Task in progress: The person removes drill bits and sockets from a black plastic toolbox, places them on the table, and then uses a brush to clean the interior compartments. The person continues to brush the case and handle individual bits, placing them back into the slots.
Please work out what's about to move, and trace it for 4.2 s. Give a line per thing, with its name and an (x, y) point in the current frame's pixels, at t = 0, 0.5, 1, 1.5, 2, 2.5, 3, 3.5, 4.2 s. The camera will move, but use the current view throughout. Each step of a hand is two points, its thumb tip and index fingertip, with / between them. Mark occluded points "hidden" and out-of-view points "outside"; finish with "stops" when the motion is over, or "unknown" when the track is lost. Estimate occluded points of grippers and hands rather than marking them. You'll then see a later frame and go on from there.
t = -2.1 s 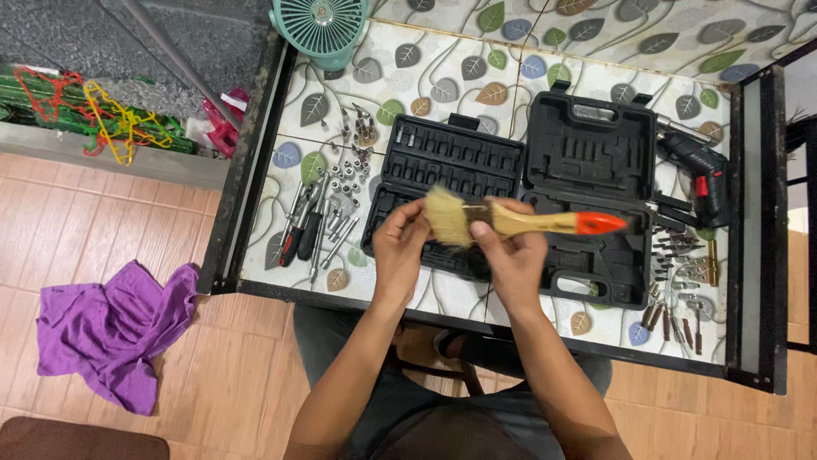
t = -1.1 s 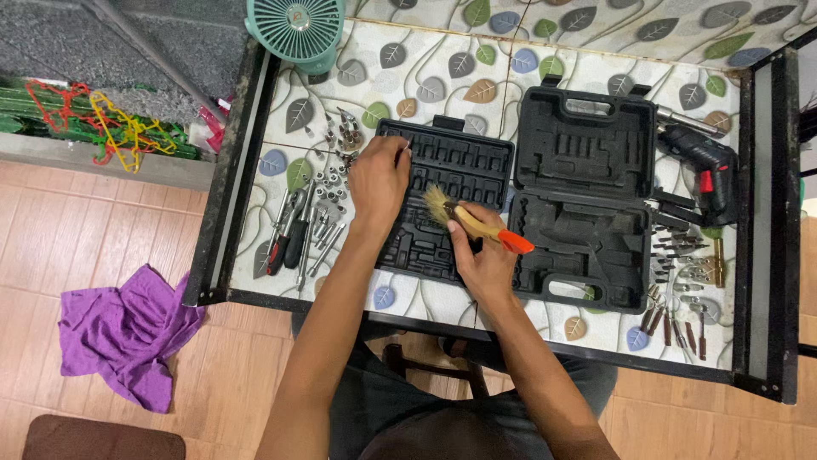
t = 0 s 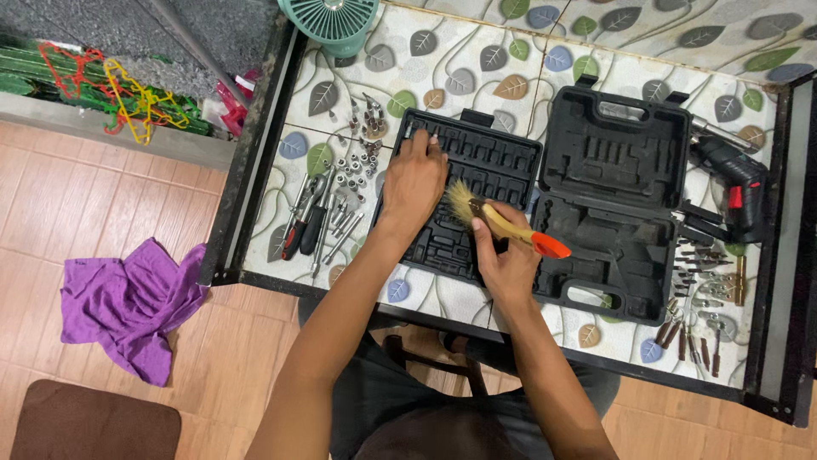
wooden paintbrush with orange tip: (504, 222) (506, 225) (505, 225) (512, 225) (561, 233) (588, 235) (554, 252) (572, 226) (585, 244)
small steel bit socket: hidden hidden (358, 160) (388, 174) (433, 214) (450, 232) (441, 242) (451, 221) (444, 232)
left hand: (443, 155)/(431, 153) (419, 173)/(422, 156) (369, 158)/(363, 153) (381, 168)/(387, 166) (428, 223)/(431, 194) (446, 245)/(449, 225) (451, 247)/(450, 228) (444, 233)/(449, 214) (446, 239)/(441, 204)
right hand: (476, 220)/(488, 205) (475, 221)/(485, 207) (476, 223)/(487, 207) (481, 222)/(493, 207) (525, 230)/(536, 212) (538, 233)/(556, 213) (511, 246)/(523, 225) (525, 226)/(540, 208) (524, 238)/(544, 216)

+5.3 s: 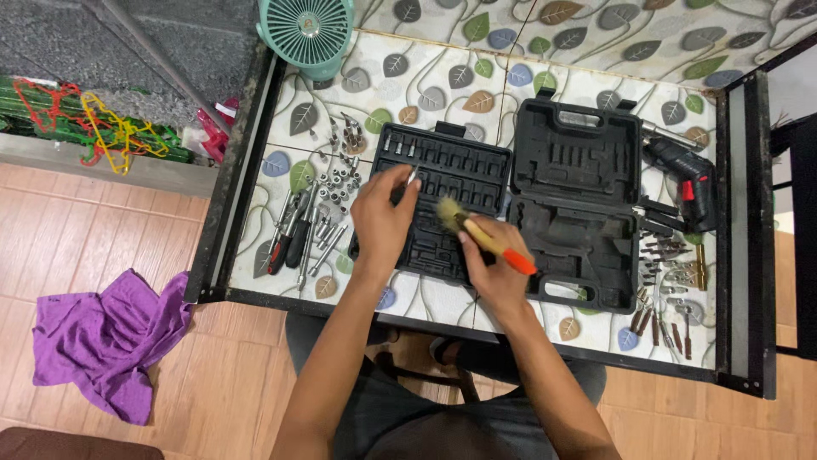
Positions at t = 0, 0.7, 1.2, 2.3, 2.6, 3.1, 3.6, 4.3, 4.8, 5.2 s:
wooden paintbrush with orange tip: (484, 238) (488, 232) (489, 233) (494, 230) (491, 232) (500, 246) (522, 240) (515, 252) (517, 243) (528, 239)
small steel bit socket: (412, 176) (423, 146) stops
small steel bit socket: hidden hidden hidden (329, 212) (329, 214) (379, 229) (430, 243) (428, 239) stops
left hand: (415, 182)/(406, 168) (422, 159)/(423, 144) (431, 161)/(424, 155) (339, 217)/(327, 202) (341, 214)/(335, 203) (414, 253)/(420, 230) (422, 250)/(426, 232) (429, 245)/(427, 223) (425, 243)/(422, 219) (418, 243)/(416, 222)
right hand: (465, 232)/(474, 219) (465, 229)/(473, 216) (465, 230)/(472, 217) (465, 229)/(478, 213) (465, 233)/(475, 217) (466, 252)/(476, 229) (479, 244)/(489, 224) (474, 252)/(488, 231) (477, 247)/(490, 226) (488, 233)/(505, 217)

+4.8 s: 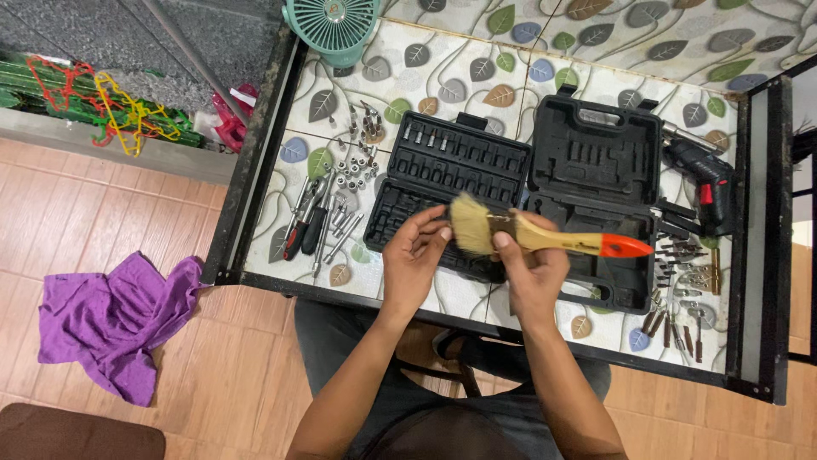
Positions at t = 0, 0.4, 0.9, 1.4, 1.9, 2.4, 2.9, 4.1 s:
wooden paintbrush with orange tip: (541, 236) (552, 233) (510, 242) (489, 252) (484, 256) (486, 264) stops
small steel bit socket: (448, 227) (446, 225) (434, 219) (418, 218) (420, 219) (420, 215) (388, 184) (395, 168)
left hand: (447, 234)/(444, 210) (440, 233)/(438, 213) (428, 229)/(429, 215) (417, 231)/(412, 213) (417, 229)/(411, 211) (413, 223)/(416, 208) (391, 193)/(386, 178) (402, 200)/(399, 176)
right hand: (501, 238)/(514, 219) (511, 226)/(529, 211) (479, 240)/(490, 222) (468, 249)/(473, 230) stops

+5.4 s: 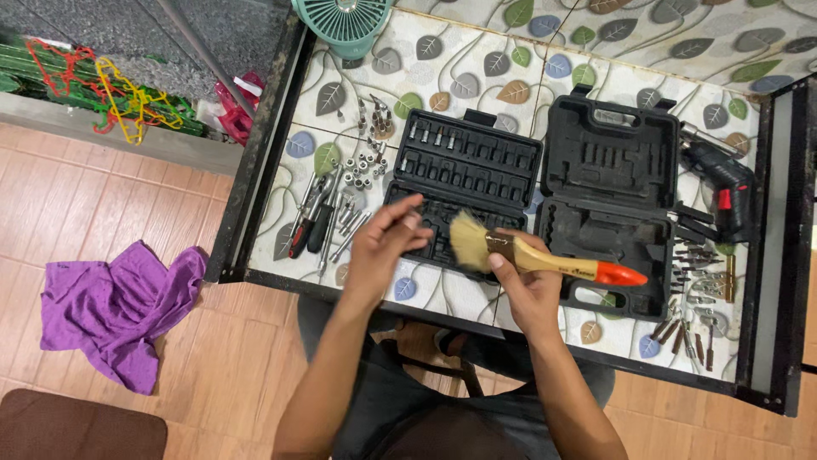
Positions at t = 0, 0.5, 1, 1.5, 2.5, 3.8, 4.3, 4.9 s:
wooden paintbrush with orange tip: (539, 258) (524, 264) (554, 251) (530, 256) (545, 254) (544, 261) (511, 262) (515, 263)
small steel bit socket: (416, 221) (431, 244) (449, 241) (440, 241) (438, 240) (460, 267) (421, 166) (417, 163)
left hand: (414, 222)/(419, 199) (439, 247)/(447, 228) (448, 251)/(442, 224) (441, 240)/(443, 223) (441, 250)/(431, 210) (462, 275)/(470, 259) (424, 169)/(421, 165) (410, 193)/(419, 172)
right hand: (494, 259)/(498, 238) (487, 266)/(494, 244) (508, 243)/(521, 224) (494, 251)/(507, 232) (493, 253)/(499, 231) (509, 253)/(520, 236) (488, 254)/(498, 239) (490, 252)/(500, 239)

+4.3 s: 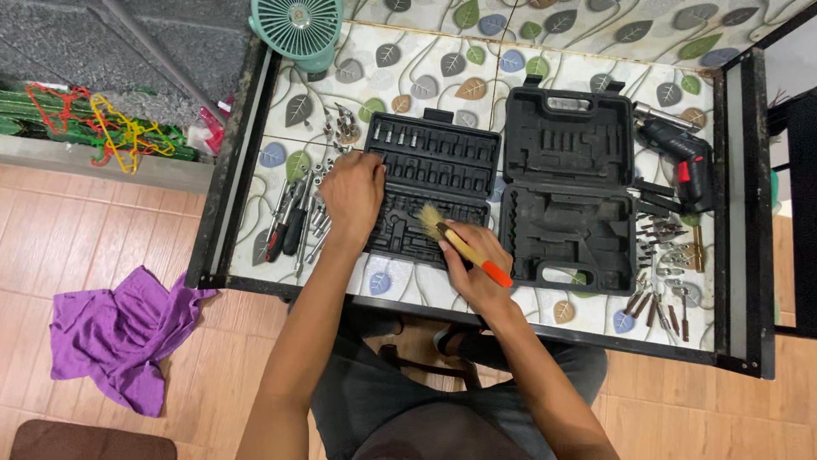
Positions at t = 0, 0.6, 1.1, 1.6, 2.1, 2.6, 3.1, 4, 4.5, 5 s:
wooden paintbrush with orange tip: (465, 247) (469, 247) (471, 246) (477, 243) (508, 239) (502, 237) (492, 243) (443, 263) (442, 273) (440, 272)
small steel bit socket: hidden hidden hidden (307, 142) (392, 220) (422, 241) (424, 218) (428, 178) (473, 181) (477, 182)
left hand: (380, 167)/(377, 164) (370, 191)/(377, 171) (317, 151)/(314, 134) (315, 140)/(311, 134) (390, 229)/(389, 205) (414, 247)/(420, 228) (421, 244)/(415, 217) (425, 185)/(426, 168) (477, 183)/(474, 175) (484, 185)/(478, 184)
right hand: (443, 241)/(450, 225) (445, 239)/(453, 226) (446, 241)/(454, 227) (450, 241)/(458, 224) (464, 246)/(473, 221) (460, 239)/(469, 218) (453, 241)/(462, 222) (435, 249)/(441, 230) (437, 257)/(439, 232) (440, 257)/(441, 234)

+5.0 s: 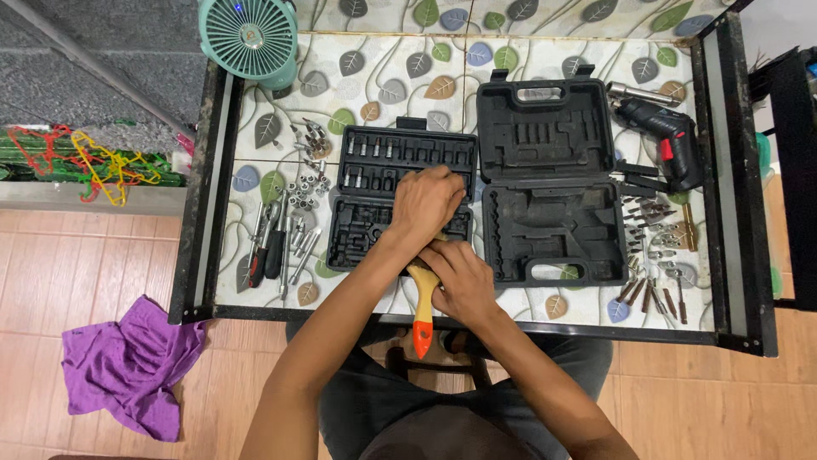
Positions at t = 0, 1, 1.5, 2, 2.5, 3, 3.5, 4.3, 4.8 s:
wooden paintbrush with orange tip: (425, 287) (428, 289) (440, 274) (447, 270) (497, 259) (490, 261) (510, 254) (502, 243) (457, 282)
small steel bit socket: hidden hidden hidden (298, 175) (382, 231) (402, 252) (406, 235) (407, 232) (443, 191)
left hand: (462, 193)/(457, 192) (454, 205)/(457, 192) (301, 183)/(298, 170) (302, 180)/(299, 167) (382, 239)/(379, 209) (408, 256)/(410, 232) (397, 245)/(398, 228) (405, 242)/(400, 223) (441, 194)/(439, 188)
right hand: (424, 271)/(421, 249) (414, 268)/(419, 247) (424, 258)/(421, 242) (425, 257)/(427, 241) (454, 261)/(459, 237) (449, 263)/(457, 238) (457, 251)/(465, 231) (466, 234)/(475, 219) (443, 272)/(445, 254)

